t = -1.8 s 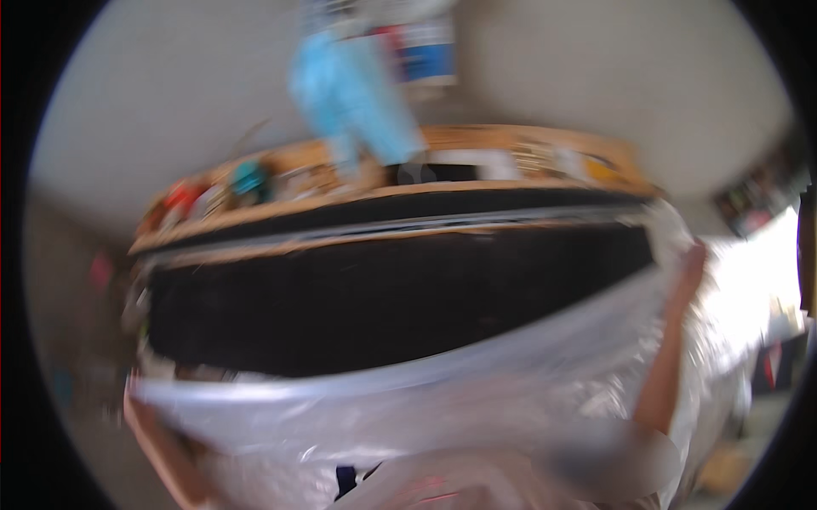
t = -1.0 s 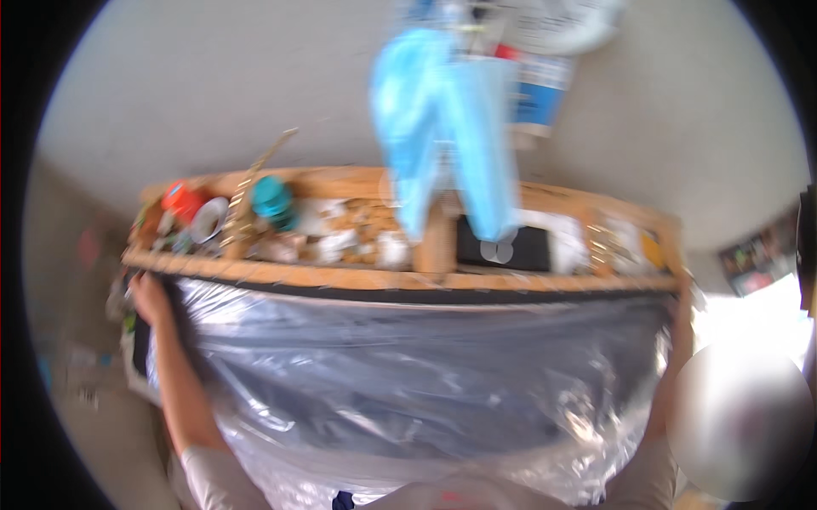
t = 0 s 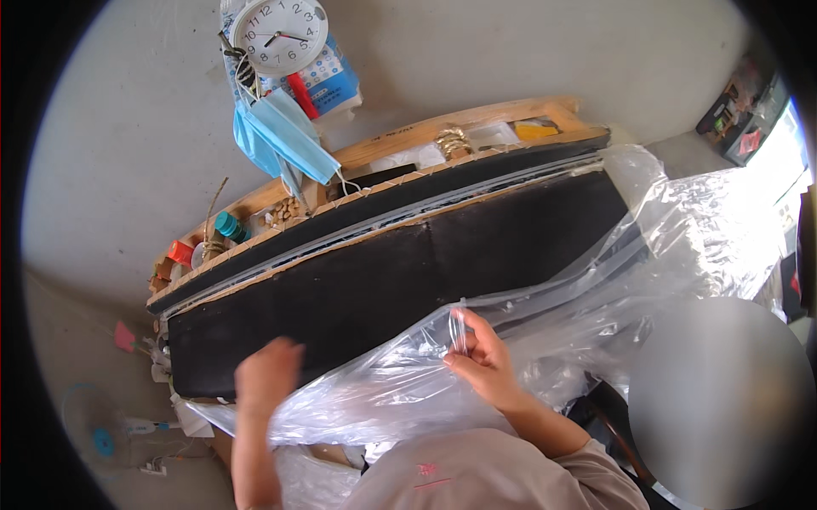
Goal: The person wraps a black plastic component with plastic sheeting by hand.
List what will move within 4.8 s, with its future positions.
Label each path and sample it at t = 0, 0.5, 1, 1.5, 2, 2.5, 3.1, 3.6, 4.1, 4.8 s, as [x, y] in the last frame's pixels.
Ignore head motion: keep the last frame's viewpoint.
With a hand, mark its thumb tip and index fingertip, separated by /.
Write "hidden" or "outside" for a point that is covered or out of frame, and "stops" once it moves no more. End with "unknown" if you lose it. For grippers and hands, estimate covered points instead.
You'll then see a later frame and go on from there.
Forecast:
large clear plastic sheet: [460, 370] [424, 351] [395, 347] [428, 347] [440, 345] [443, 375] [367, 334] [368, 316] [451, 337] [470, 345]
left hand: [303, 367]/[295, 354] [228, 300]/[239, 301] [187, 324]/[195, 323] [178, 366]/[179, 371] [168, 391]/[166, 388] [163, 428]/[158, 432] [177, 327]/[178, 328] [180, 312]/[175, 314] [209, 343]/[190, 321] [381, 287]/[394, 289]
right hand: [453, 357]/[456, 319] [537, 301]/[537, 277] [432, 426]/[432, 414] [602, 271]/[615, 255] [552, 293]/[565, 261] [552, 272]/[564, 250] [595, 174]/[594, 173] [595, 148]/[596, 154] [566, 199]/[576, 189] [561, 256]/[570, 235]

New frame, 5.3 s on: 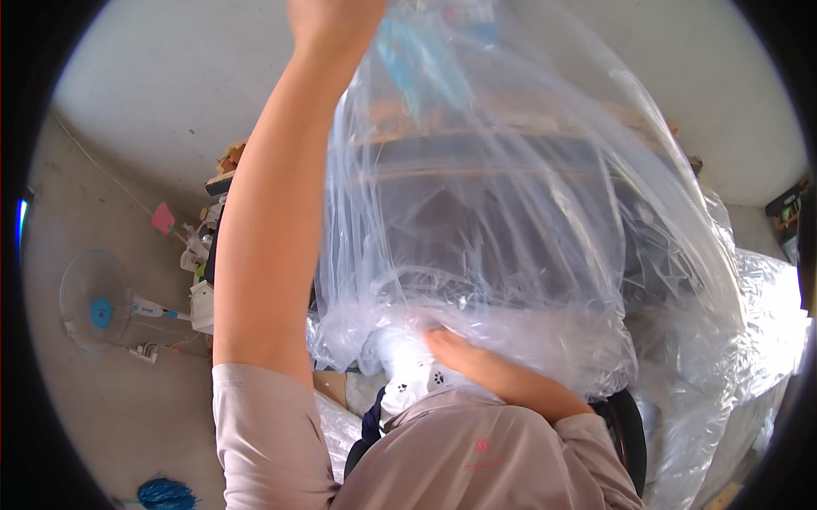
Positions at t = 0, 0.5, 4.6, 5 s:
large clear plastic sheet: [492, 242] [705, 241] [433, 267] [432, 253]
left hand: outside [447, 92]/[462, 112] [223, 215]/[217, 218] [203, 229]/[198, 231]

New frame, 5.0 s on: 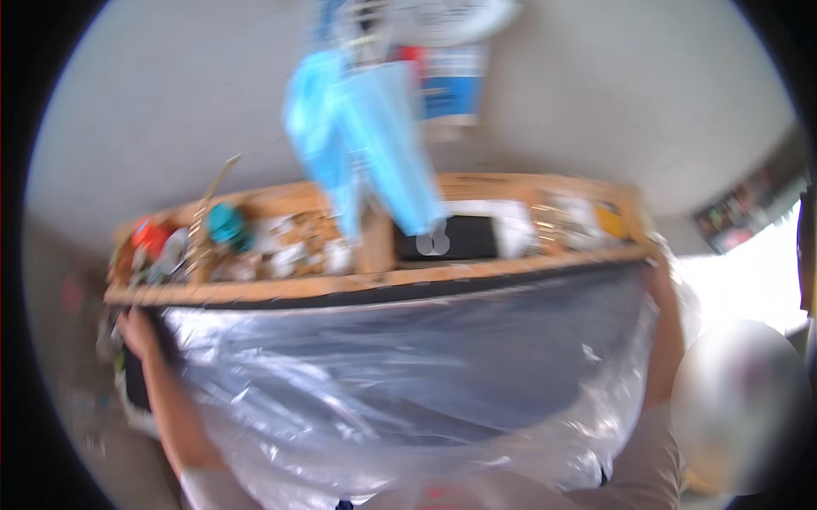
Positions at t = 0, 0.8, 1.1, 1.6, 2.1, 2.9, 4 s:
large clear plastic sheet: [415, 389] [541, 437] [528, 446] [492, 427] [490, 435] [463, 422] [417, 409]
left hand: [135, 306]/[130, 306] [189, 367]/[178, 331] [384, 404]/[384, 401] [207, 346]/[206, 340] [197, 348]/[198, 348] [164, 341]/[160, 333] [170, 328]/[169, 321]
right hand: [650, 258]/[649, 245] [447, 412]/[449, 390] [580, 366]/[584, 342] [641, 421]/[642, 419] [626, 416]/[630, 399] [596, 354]/[614, 332] [640, 288]/[643, 286]

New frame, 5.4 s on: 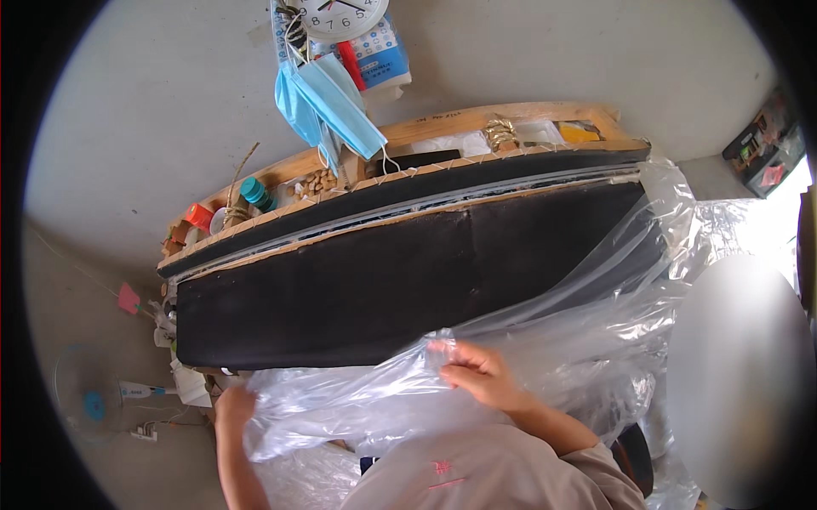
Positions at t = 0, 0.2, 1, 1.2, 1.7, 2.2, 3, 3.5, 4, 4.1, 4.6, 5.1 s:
large clear plastic sheet: [466, 370] [520, 362] [437, 347] [394, 351] [416, 347] [517, 336] [512, 344] [501, 355] [415, 329] [414, 335] [407, 311] [476, 316]
left hand: [254, 394]/[247, 392] [472, 344]/[474, 316] [199, 310]/[201, 303] [201, 309]/[212, 313] [202, 314]/[205, 310] [209, 298]/[207, 298] unknown
right hand: [444, 371]/[432, 347] [477, 371]/[467, 330] [630, 228]/[645, 220] [403, 322]/[413, 322] [550, 398]/[543, 380] [716, 265]/[723, 250] [629, 290]/[641, 268] [651, 261]/[659, 254] [683, 197]/[686, 197] [649, 211]/[654, 210] [658, 175]/[653, 182] [627, 203]/[630, 187]

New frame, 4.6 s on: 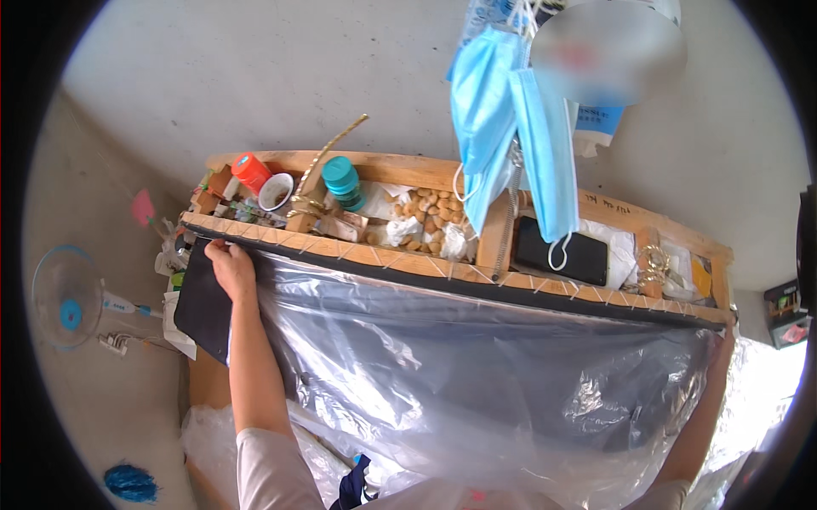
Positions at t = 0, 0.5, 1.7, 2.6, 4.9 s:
large clear plastic sheet: [472, 389] [546, 434] [529, 499] [526, 459] [558, 430]
left hand: [231, 244]/[220, 241] [174, 278]/[172, 273] [303, 407]/[322, 392] [205, 351]/[203, 347] unknown
right hand: [728, 319]/[719, 319] [700, 347]/[709, 332] [599, 476]/[592, 468] [680, 400]/[699, 379] [667, 419]/[687, 401]

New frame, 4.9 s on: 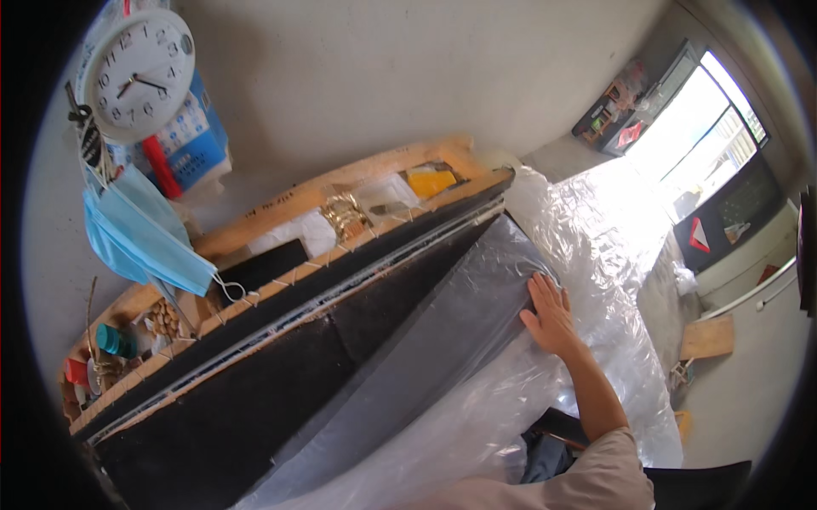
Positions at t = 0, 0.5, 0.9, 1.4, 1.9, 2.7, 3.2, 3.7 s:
large clear plastic sheet: [428, 395] [443, 414] [321, 469] [271, 431] [328, 409] outside [322, 493] outside
right hand: [523, 307]/[530, 277] [505, 253]/[509, 238] [561, 202]/[567, 190] [542, 178]/[538, 180] [511, 181]/[510, 188] outside [190, 295]/[187, 279] outside/[218, 508]

